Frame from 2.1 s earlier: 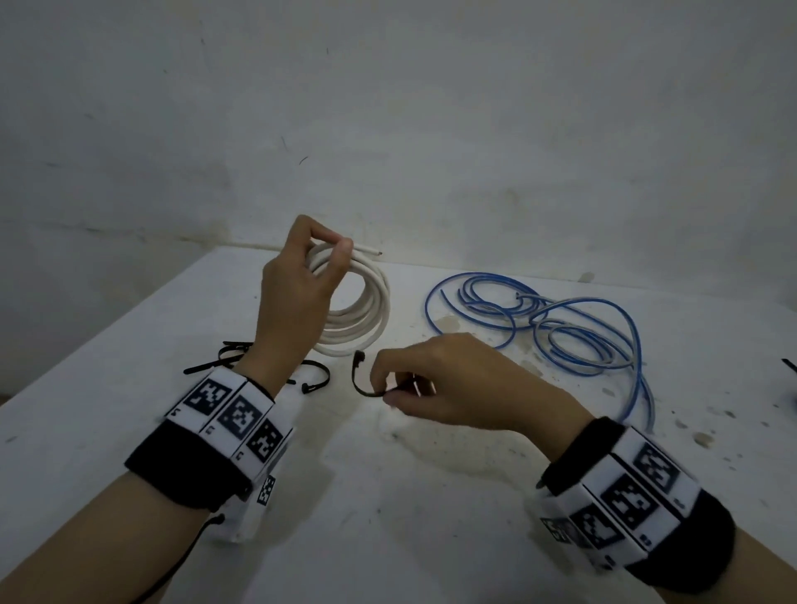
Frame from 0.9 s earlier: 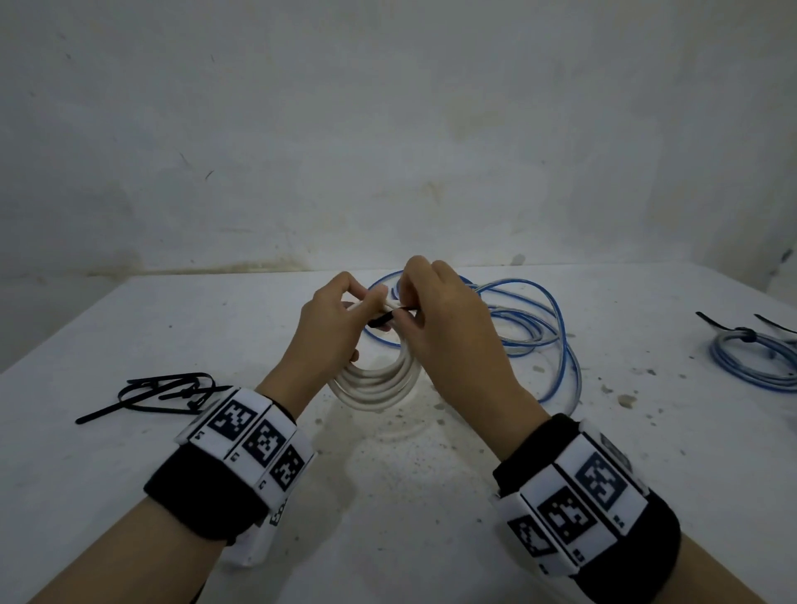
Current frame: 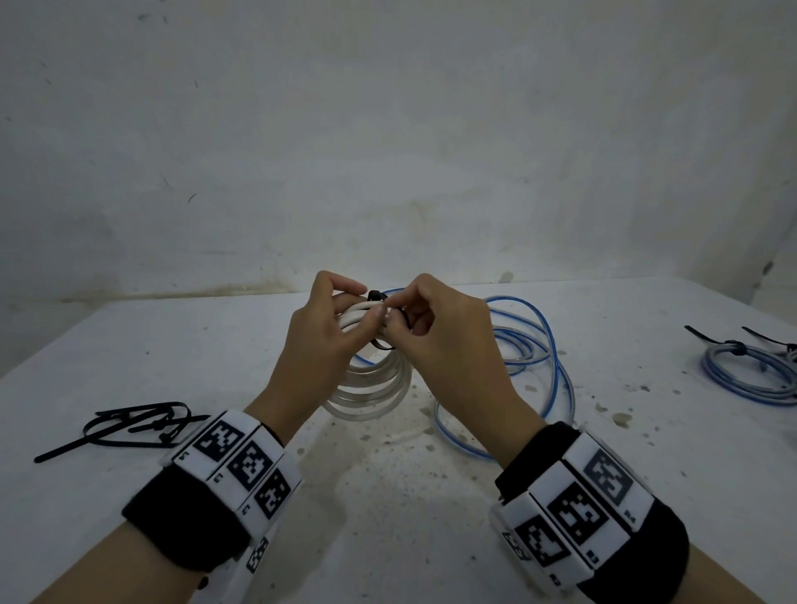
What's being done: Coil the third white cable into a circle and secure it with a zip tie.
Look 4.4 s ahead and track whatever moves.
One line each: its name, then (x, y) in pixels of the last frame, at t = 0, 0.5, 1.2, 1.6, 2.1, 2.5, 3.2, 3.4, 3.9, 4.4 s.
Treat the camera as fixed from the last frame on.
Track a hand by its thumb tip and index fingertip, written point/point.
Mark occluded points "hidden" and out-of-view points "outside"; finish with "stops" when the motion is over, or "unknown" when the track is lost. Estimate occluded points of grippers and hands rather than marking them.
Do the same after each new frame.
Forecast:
white cable coil: (370, 364) (370, 372) (359, 378) (364, 393) (360, 378) (359, 380) (373, 381) (393, 375) (408, 358) (464, 296)
black zip tie: (379, 303) (380, 309) (377, 318) (389, 329) (393, 324) (380, 306) (397, 315) (412, 310) (418, 287) (453, 258)
left hand: (381, 303)/(366, 291) (388, 309)/(372, 303) (388, 320)/(369, 308) (407, 341)/(380, 311) (387, 317)/(370, 285) (372, 295)/(378, 286) (422, 340)/(412, 298) (429, 332)/(423, 292) (432, 313)/(425, 275) (471, 298)/(442, 245)
right hand: (388, 310)/(390, 311) (394, 311)/(390, 314) (393, 316)/(402, 327) (386, 314)/(396, 322) (390, 284)/(413, 300) (383, 238)/(396, 257) (396, 268)/(410, 286) (406, 262)/(421, 278) (423, 246)/(408, 269) (481, 252)/(474, 262)

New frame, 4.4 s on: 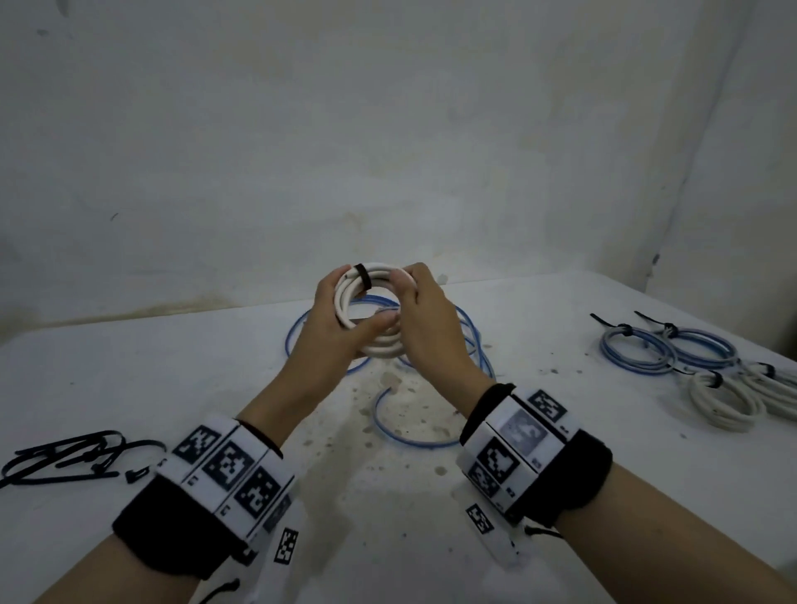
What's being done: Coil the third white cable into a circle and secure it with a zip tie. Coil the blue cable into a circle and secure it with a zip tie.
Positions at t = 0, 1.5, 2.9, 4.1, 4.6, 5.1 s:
white cable coil: (375, 309) (602, 356) (586, 347) stops
black zip tie: (364, 276) (584, 335) (566, 328) stops
deep blue cable: (435, 350) (435, 350) (437, 337) (343, 218) (327, 227) (241, 250)
left hand: (389, 307)/(362, 261) (570, 420)/(541, 376) (412, 426)/(400, 412) (328, 257)/(343, 264) (281, 240)/(313, 225) (191, 205)/(211, 215)
right hand: (396, 266)/(392, 274) (563, 373)/(582, 333) (462, 384)/(451, 384) (367, 171)/(371, 205) (335, 253)/(330, 263) (337, 302)/(350, 344)

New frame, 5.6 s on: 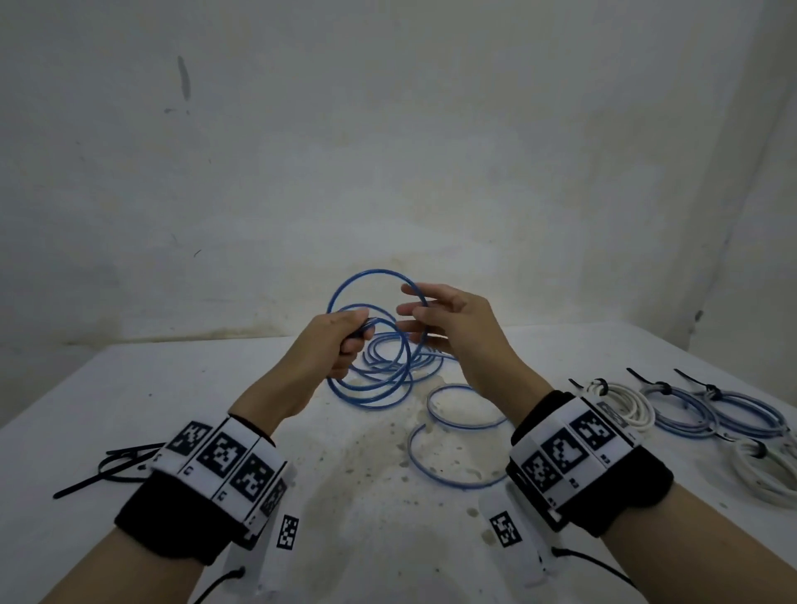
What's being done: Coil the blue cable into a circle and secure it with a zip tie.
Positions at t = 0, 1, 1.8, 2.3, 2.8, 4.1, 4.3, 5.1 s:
deep blue cable: (372, 334) (357, 377) (388, 345) (342, 311) (325, 337) (345, 358) (325, 341) (274, 372)
left hand: (364, 304)/(370, 338) (371, 311)/(381, 350) (357, 284)/(377, 319) (304, 265)/(317, 288) (293, 291)/(286, 318) (317, 310)/(348, 331) (295, 308)/(302, 322) (253, 335)/(249, 362)
right hand: (414, 310)/(400, 289) (388, 328)/(372, 320) (410, 294)/(405, 295) (362, 394)/(369, 428) (456, 357)/(450, 362) (339, 397)/(346, 384) (347, 420)/(350, 422) (312, 362)/(273, 303)

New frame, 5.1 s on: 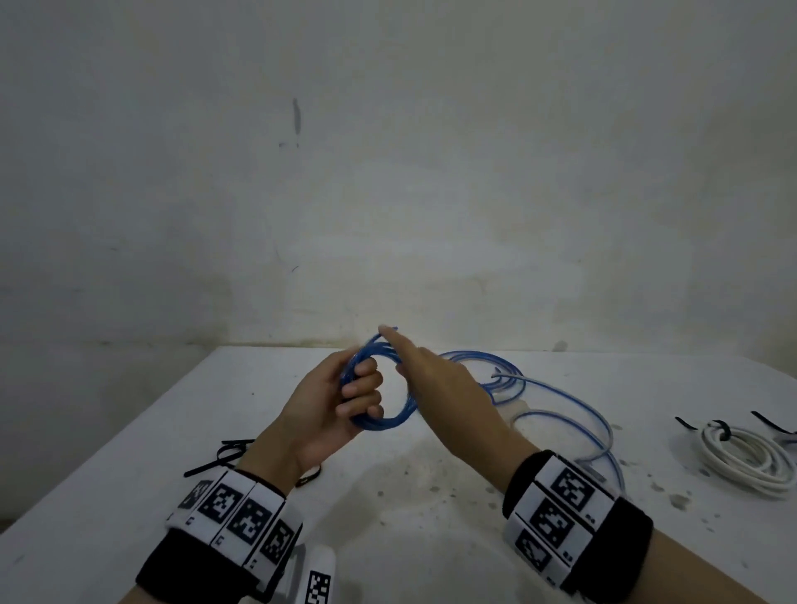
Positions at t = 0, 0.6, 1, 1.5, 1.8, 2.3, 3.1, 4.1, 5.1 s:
deep blue cable: (379, 385) (342, 410) (278, 398) (217, 397) (241, 382) (299, 390) (342, 409) (352, 416) (359, 424)
black zip tie: hidden hidden (290, 470) (312, 474) (299, 431) (322, 367) (351, 378) (362, 382) (365, 374)
left hand: (362, 349)/(361, 374) (342, 374)/(336, 395) (262, 352)/(267, 382) (206, 355)/(215, 383) (227, 340)/(244, 368) (273, 347)/(285, 357) (342, 358)/(356, 365) (356, 361)/(370, 365) (362, 365)/(382, 372)
right hand: (409, 378)/(378, 319) (373, 373)/(365, 381) (288, 392)/(295, 372) (331, 457)/(322, 463) (315, 435)/(319, 434) (349, 404)/(339, 400) (365, 365)/(367, 359) (363, 352)/(355, 373) (362, 343)/(363, 365)

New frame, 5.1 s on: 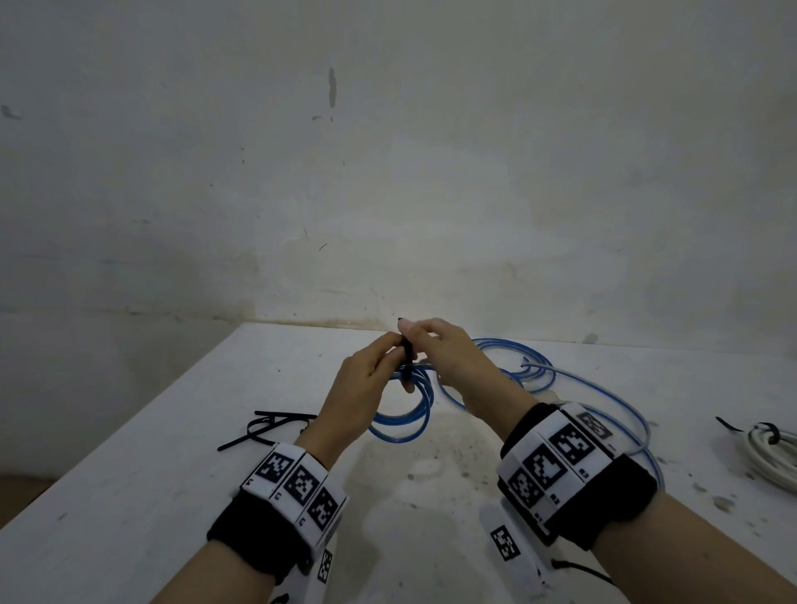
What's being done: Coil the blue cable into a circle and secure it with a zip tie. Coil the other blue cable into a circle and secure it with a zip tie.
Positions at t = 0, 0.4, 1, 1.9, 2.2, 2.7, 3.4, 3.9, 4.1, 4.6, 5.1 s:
deep blue cable: (401, 403) (429, 396) (461, 404) (607, 349) (720, 371) outside outside stops
black zip tie: (407, 354) (422, 331) (440, 320) (550, 301) (658, 331) outside outside outside stops
pale blue cable: (610, 417) (610, 417) (610, 417) (610, 417) (610, 417) (610, 417) (610, 417) (610, 417) (599, 445) (538, 409) (540, 345)
left hand: (399, 345)/(421, 352) (403, 333)/(414, 328) (478, 364)/(460, 336) (555, 316)/(557, 294) (625, 353)/(632, 337) outside outside (584, 474)/(563, 457) (551, 454)/(512, 466) (526, 337)/(523, 344) (520, 324)/(541, 319)
right hand: (401, 322)/(400, 345) (415, 292)/(418, 313) (432, 288)/(435, 309) (578, 339)/(556, 295) (650, 372)/(665, 323) outside outside (653, 532)/(617, 482) (617, 509)/(612, 499) (550, 332)/(547, 325) (548, 321)/(530, 334)

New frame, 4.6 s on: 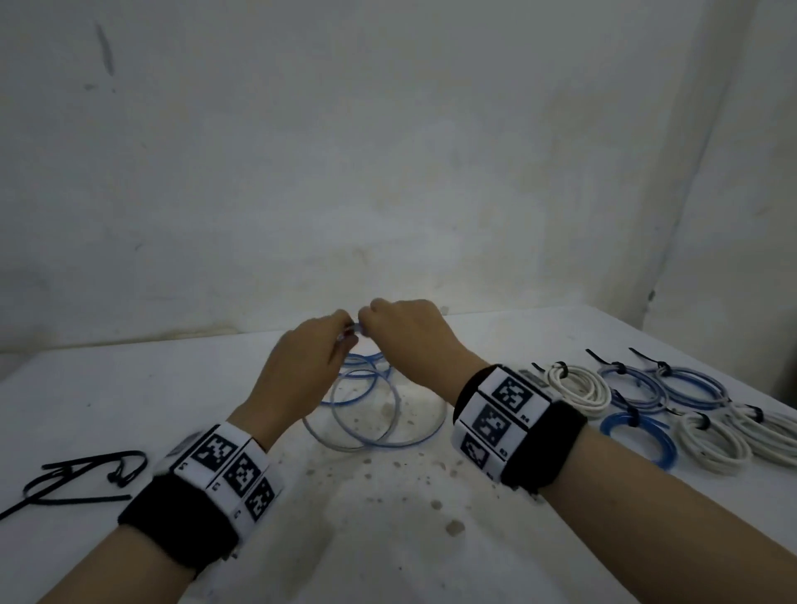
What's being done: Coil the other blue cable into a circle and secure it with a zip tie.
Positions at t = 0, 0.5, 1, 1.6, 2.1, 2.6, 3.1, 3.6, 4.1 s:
pale blue cable: (371, 392) (367, 330) (315, 354) (318, 355) (317, 450) (310, 410) (328, 386) (297, 340) (276, 351)
left hand: (345, 326)/(344, 333) (333, 314)/(355, 306) (276, 288)/(295, 293) (227, 302)/(234, 315) (294, 371)/(289, 397) (246, 321)/(253, 334) (359, 373)/(363, 405) (301, 332)/(329, 341) (212, 281)/(239, 282)
right hand: (369, 317)/(368, 310) (365, 307)/(347, 323) (311, 387)/(314, 406) (456, 359)/(468, 367) (424, 320)/(418, 320) (392, 440)/(398, 428) (339, 317)/(326, 315) (335, 257)/(329, 254) (336, 404)/(345, 436)

